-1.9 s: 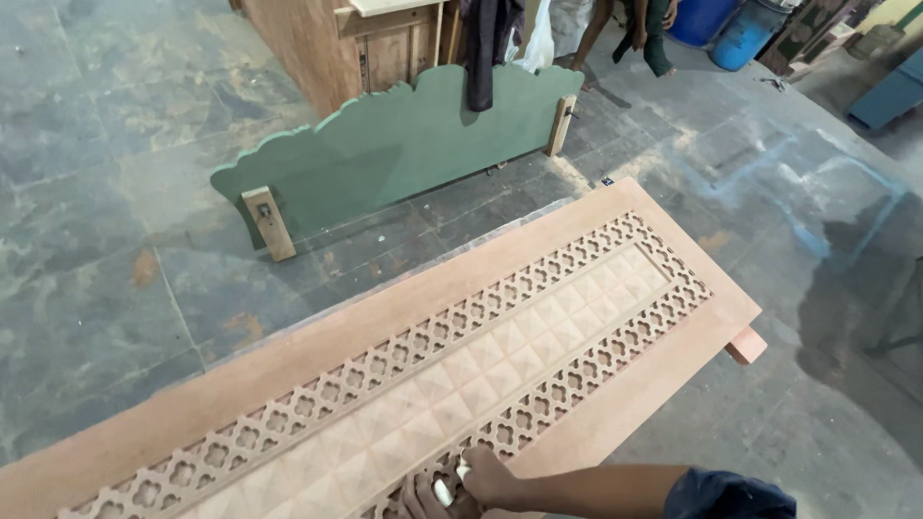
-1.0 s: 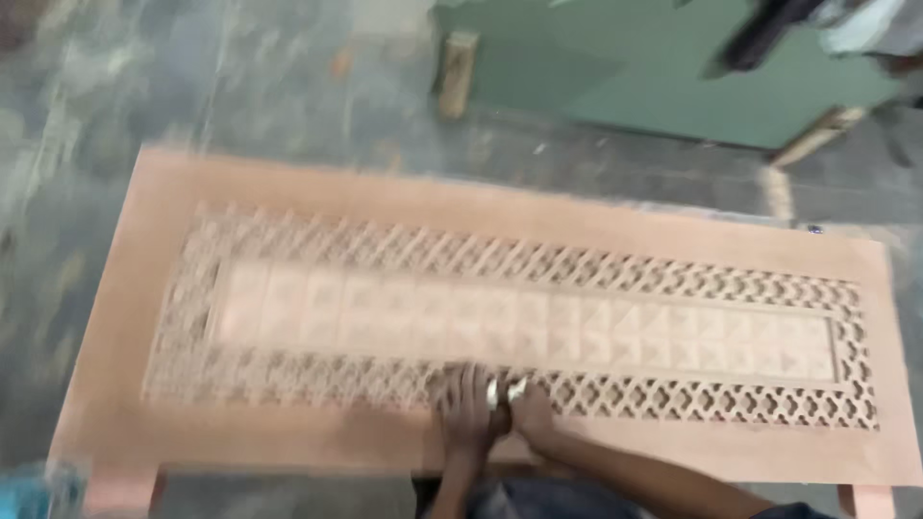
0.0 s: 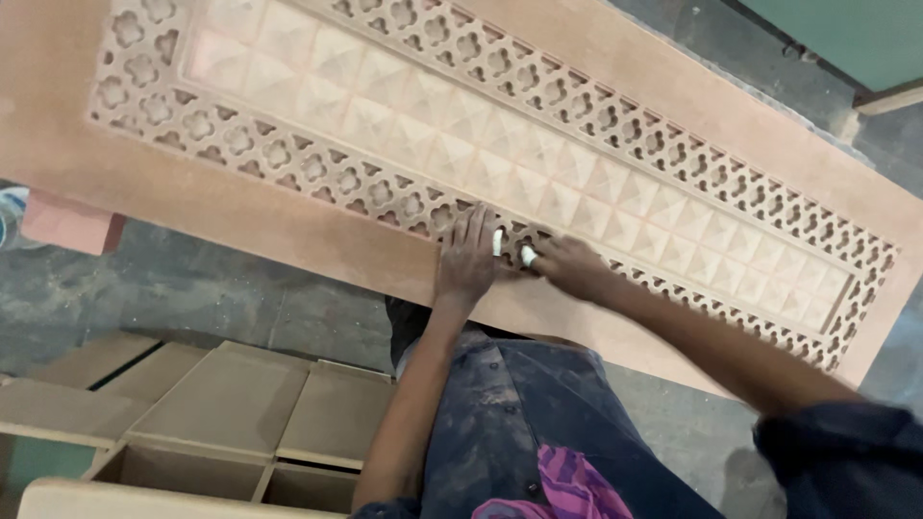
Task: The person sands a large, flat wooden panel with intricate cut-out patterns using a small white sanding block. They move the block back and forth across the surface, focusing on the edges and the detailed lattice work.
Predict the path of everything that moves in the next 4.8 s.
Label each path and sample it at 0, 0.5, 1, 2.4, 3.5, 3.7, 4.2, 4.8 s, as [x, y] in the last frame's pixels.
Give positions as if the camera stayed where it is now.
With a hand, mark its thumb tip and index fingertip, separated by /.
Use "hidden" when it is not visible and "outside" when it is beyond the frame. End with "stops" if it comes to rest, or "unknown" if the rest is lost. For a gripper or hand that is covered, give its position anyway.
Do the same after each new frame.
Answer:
small folded sanding piece: [529, 255] [538, 246] [547, 251] [550, 255] [578, 260] [617, 286] [587, 301] [564, 260]
left hand: [496, 242]/[492, 210] [504, 243]/[496, 209] [512, 244]/[503, 208] [516, 260]/[509, 218] [507, 265]/[514, 236] [505, 285]/[519, 248] [506, 266]/[509, 236] [524, 255]/[535, 235]
right hand: [545, 267]/[531, 258] [550, 264]/[546, 246] [551, 258]/[554, 240] [544, 262]/[562, 259] [588, 262]/[578, 265] [625, 292]/[613, 289] [596, 308]/[583, 307] [564, 269]/[559, 266]

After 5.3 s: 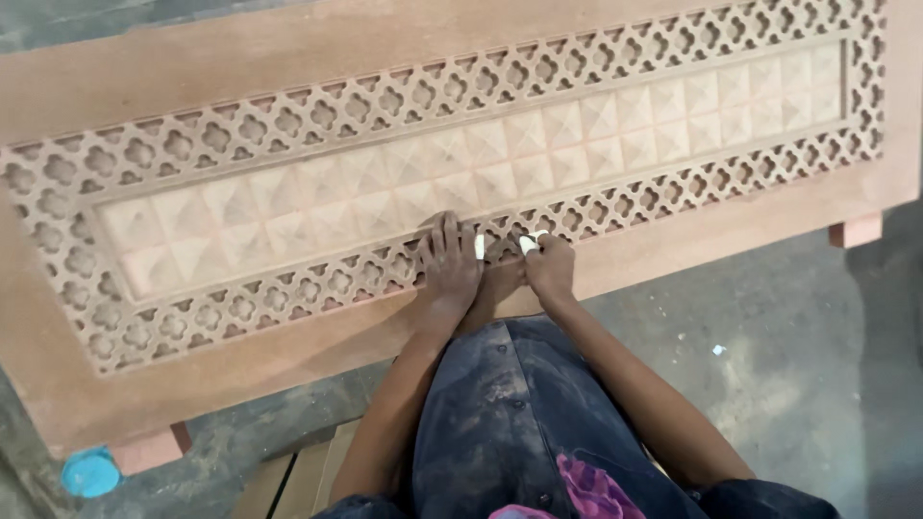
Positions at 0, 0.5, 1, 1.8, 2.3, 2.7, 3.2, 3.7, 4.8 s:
small folded sanding piece: [524, 242] [509, 232] [515, 233] [543, 222] [514, 239] [522, 241] [523, 235] [528, 230] [509, 234]
right hand: [536, 252]/[528, 256] [515, 240]/[516, 232] [523, 234]/[519, 230] [557, 236]/[549, 223] [524, 253]/[518, 245] [524, 244]/[521, 244] [529, 240]/[521, 231] [543, 249]/[533, 244] [512, 239]/[505, 234]

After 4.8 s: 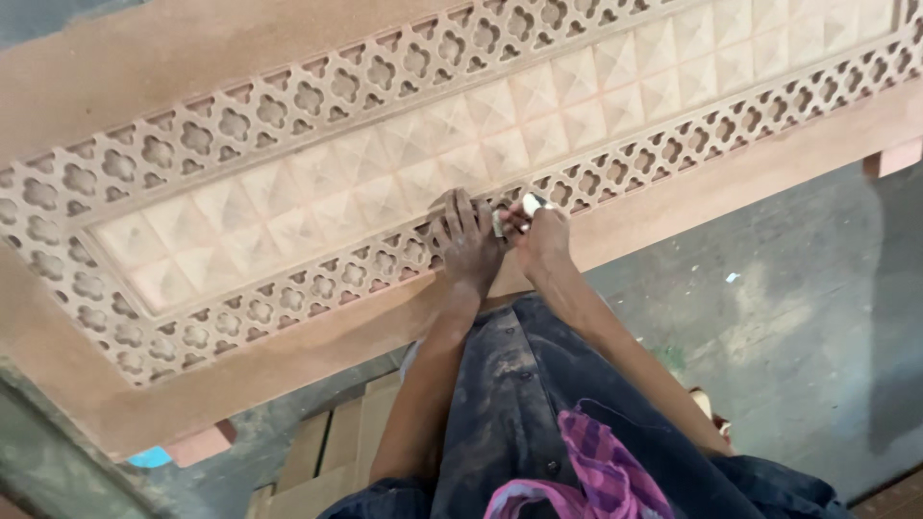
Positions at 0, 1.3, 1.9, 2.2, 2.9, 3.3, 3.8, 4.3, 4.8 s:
small folded sanding piece: [526, 205] [528, 206] [533, 205] [540, 202] [551, 203] [540, 198] [535, 174] [541, 171] [552, 168]
left hand: [500, 225]/[480, 204] [502, 228]/[486, 206] [497, 223]/[483, 200] [504, 220]/[491, 198] [505, 224]/[488, 200] [534, 238]/[485, 229] [528, 218]/[491, 209] [540, 205]/[501, 200] [533, 198]/[513, 195]
right hand: [530, 210]/[523, 204] [537, 206]/[536, 197] [556, 211]/[560, 201] [561, 217]/[562, 202] [575, 201]/[563, 197] [561, 199]/[544, 194] [568, 179]/[540, 183] [552, 179]/[544, 170] [568, 168]/[553, 175]

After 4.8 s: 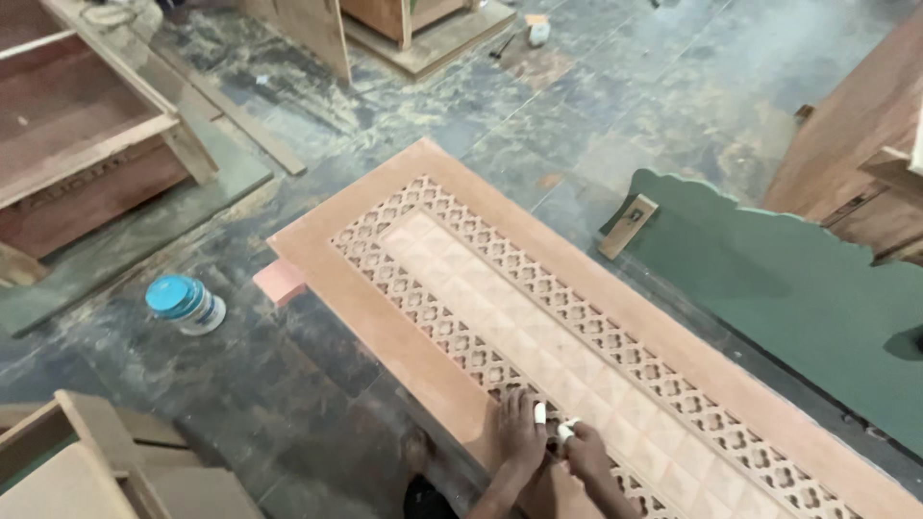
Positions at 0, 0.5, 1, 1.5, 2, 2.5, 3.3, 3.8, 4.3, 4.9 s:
small folded sanding piece: [562, 431] [570, 442] [563, 428] [566, 426] [552, 455] [579, 472] [578, 469] [563, 447] [559, 444] [555, 448]
left hand: [542, 411]/[535, 397] [559, 437]/[567, 425] [553, 423]/[561, 417] [557, 418]/[565, 415] [545, 452]/[557, 450] [573, 472]/[577, 475] [562, 466]/[574, 467] [548, 446]/[558, 449] [551, 441]/[554, 447] [545, 445]/[552, 441]
right hand: [570, 441]/[558, 436] [571, 448]/[566, 441] [598, 454]/[598, 453] [576, 446]/[581, 429] [563, 460]/[565, 449] [586, 487]/[587, 469] [597, 486]/[591, 462] [576, 466]/[576, 442] [572, 454]/[569, 436] [565, 460]/[562, 440]

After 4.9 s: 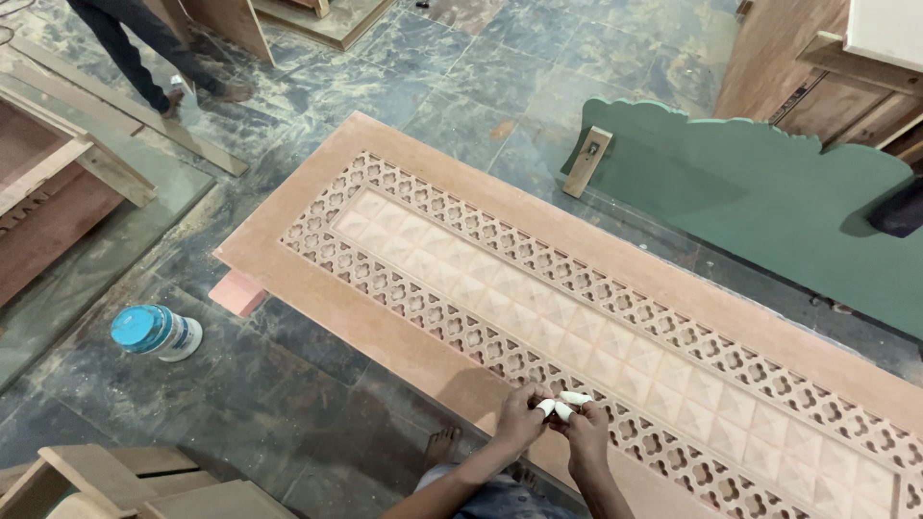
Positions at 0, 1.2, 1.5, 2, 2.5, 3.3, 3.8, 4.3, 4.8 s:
small folded sanding piece: [555, 405] [552, 408] [551, 408] [557, 404] [554, 404] [570, 403] [588, 402] [608, 404] [606, 410]
left hand: [545, 406]/[550, 399] [543, 408]/[547, 403] [545, 406]/[546, 403] [544, 406]/[552, 402] [545, 408]/[555, 405] [556, 395]/[564, 399] [584, 392]/[593, 396] [600, 390]/[606, 391] [597, 399]/[609, 398]
right hand: [568, 414]/[561, 396] [564, 417]/[559, 398] [564, 414]/[561, 398] [567, 412]/[562, 403] [567, 411]/[558, 400] [591, 415]/[589, 407] [741, 443]/[748, 428] [625, 422]/[622, 414] [611, 422]/[610, 414]

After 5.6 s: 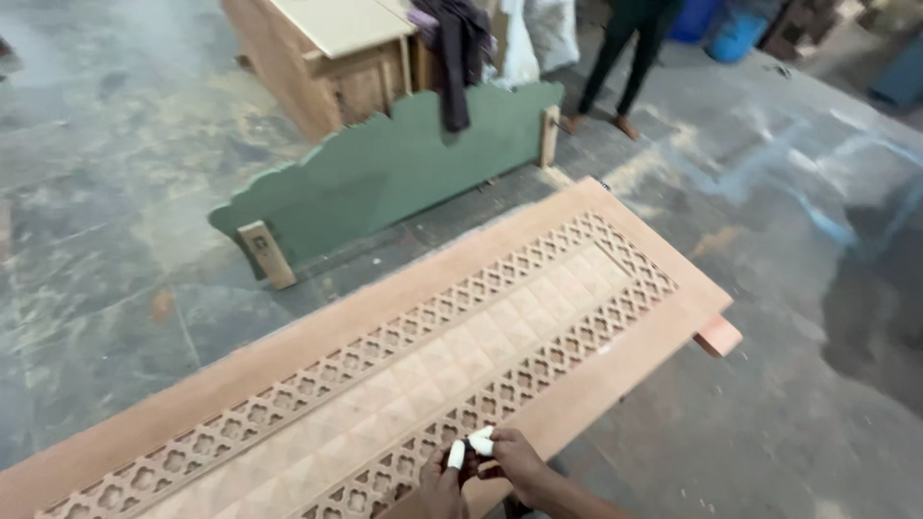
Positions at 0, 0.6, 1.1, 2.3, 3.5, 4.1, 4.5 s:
small folded sanding piece: [469, 445] [424, 473] outside [412, 465] [419, 465] [427, 463] [430, 451]
left hand: [455, 451]/[459, 436] [418, 483]/[418, 466] outside outside outside/[347, 514] outside/[344, 516] outside/[354, 512]
right hand: [477, 440]/[467, 447] [431, 473]/[424, 476] outside [425, 462]/[416, 463] [436, 471]/[419, 474] [429, 461]/[430, 460] [436, 447]/[427, 451]

